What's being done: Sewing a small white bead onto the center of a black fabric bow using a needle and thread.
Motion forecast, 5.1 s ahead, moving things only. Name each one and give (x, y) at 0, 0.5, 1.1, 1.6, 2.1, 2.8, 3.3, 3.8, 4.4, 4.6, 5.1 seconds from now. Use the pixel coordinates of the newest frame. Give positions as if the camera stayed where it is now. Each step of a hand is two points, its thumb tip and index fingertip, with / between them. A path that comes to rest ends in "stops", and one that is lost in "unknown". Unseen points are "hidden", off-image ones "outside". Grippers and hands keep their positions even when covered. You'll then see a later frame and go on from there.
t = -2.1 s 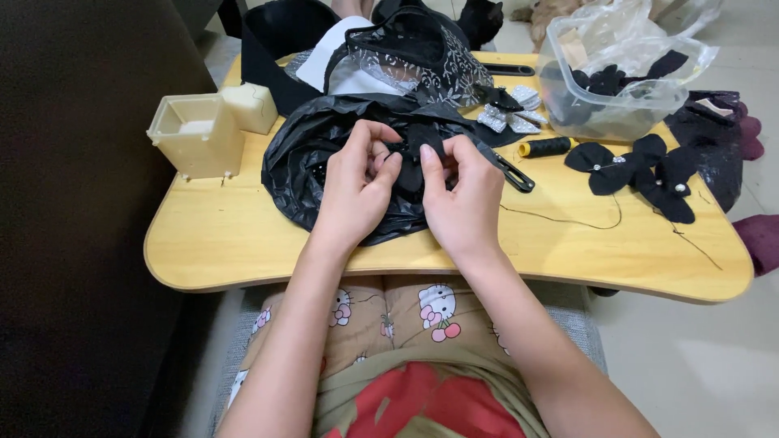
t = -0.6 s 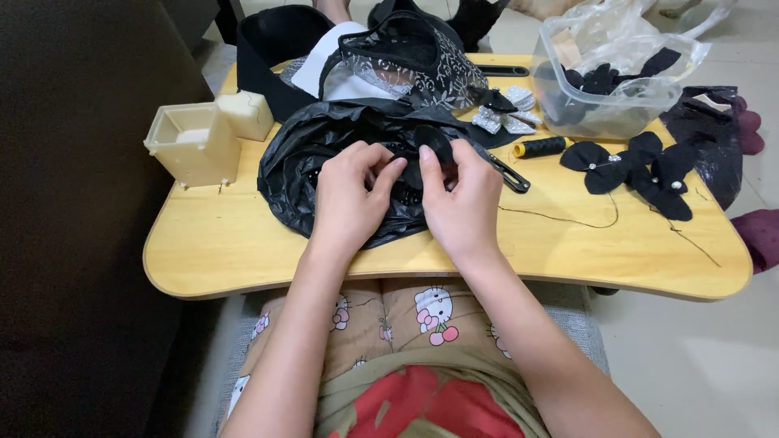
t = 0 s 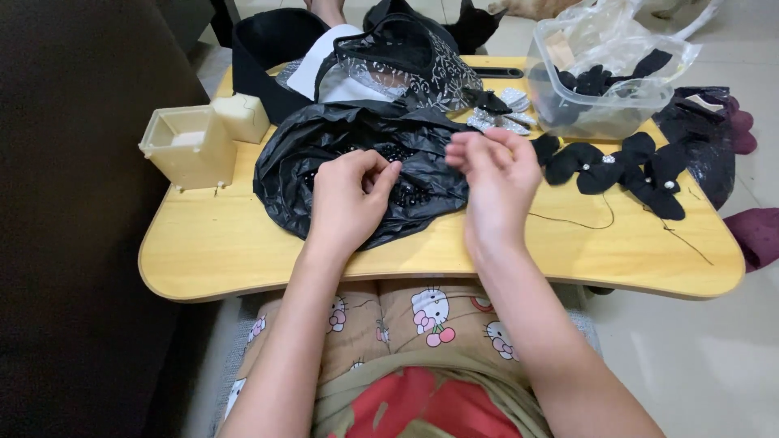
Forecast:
left hand: (393, 168)/(394, 180) (391, 175)/(394, 182) (381, 178)/(383, 168) (389, 185)/(391, 171) (391, 182)/(384, 169) (387, 165)/(386, 160) (387, 183)/(380, 157) (385, 172)/(387, 162) (399, 180)/(411, 168) (408, 191)/(412, 166) (406, 176)/(406, 176)
right hand: (474, 135)/(491, 131) (404, 186)/(402, 180) (399, 194)/(398, 189) (403, 192)/(407, 185) (403, 193)/(407, 186) (401, 194)/(403, 188) (407, 188)/(399, 187) (401, 191)/(404, 191) (413, 166)/(417, 174) stops

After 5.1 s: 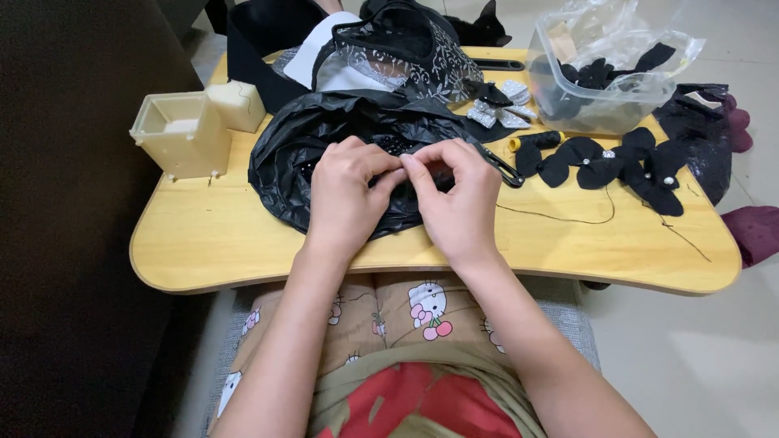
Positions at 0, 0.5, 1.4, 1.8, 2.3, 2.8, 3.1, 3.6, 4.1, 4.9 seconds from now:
thin sewing needle: hidden (400, 149) (398, 156) (398, 160) (396, 166) (393, 172) (392, 176) (394, 176) hidden hidden
left hand: (403, 170)/(403, 170) (392, 154)/(402, 160) (387, 152)/(402, 172) (390, 148)/(407, 172) (396, 158)/(410, 172) (388, 157)/(390, 151) (324, 124)/(343, 163) (359, 127)/(364, 152) (374, 151)/(386, 149) (383, 166)/(383, 139)
right hand: (409, 156)/(411, 171) (412, 156)/(397, 156) (396, 163)/(383, 145) (401, 157)/(399, 162) (394, 162)/(401, 166) (384, 160)/(380, 123) (402, 154)/(397, 130) (401, 159)/(398, 145) (385, 179)/(382, 144) (382, 182)/(376, 146)

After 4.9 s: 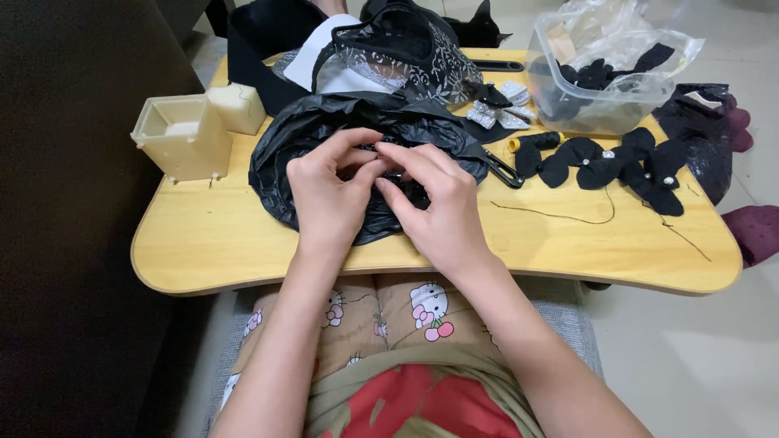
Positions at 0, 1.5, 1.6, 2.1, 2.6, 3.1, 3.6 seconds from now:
left hand: (381, 166)/(380, 139) (378, 160)/(391, 134) (383, 157)/(400, 149) (400, 185)/(407, 166) (374, 146)/(382, 161) (232, 175)/(195, 147) (283, 139)/(285, 146)
right hand: (380, 182)/(373, 146) (391, 175)/(385, 170) (405, 168)/(394, 171) (414, 172)/(404, 190) (412, 168)/(396, 183) (408, 174)/(392, 178) (409, 174)/(393, 179)

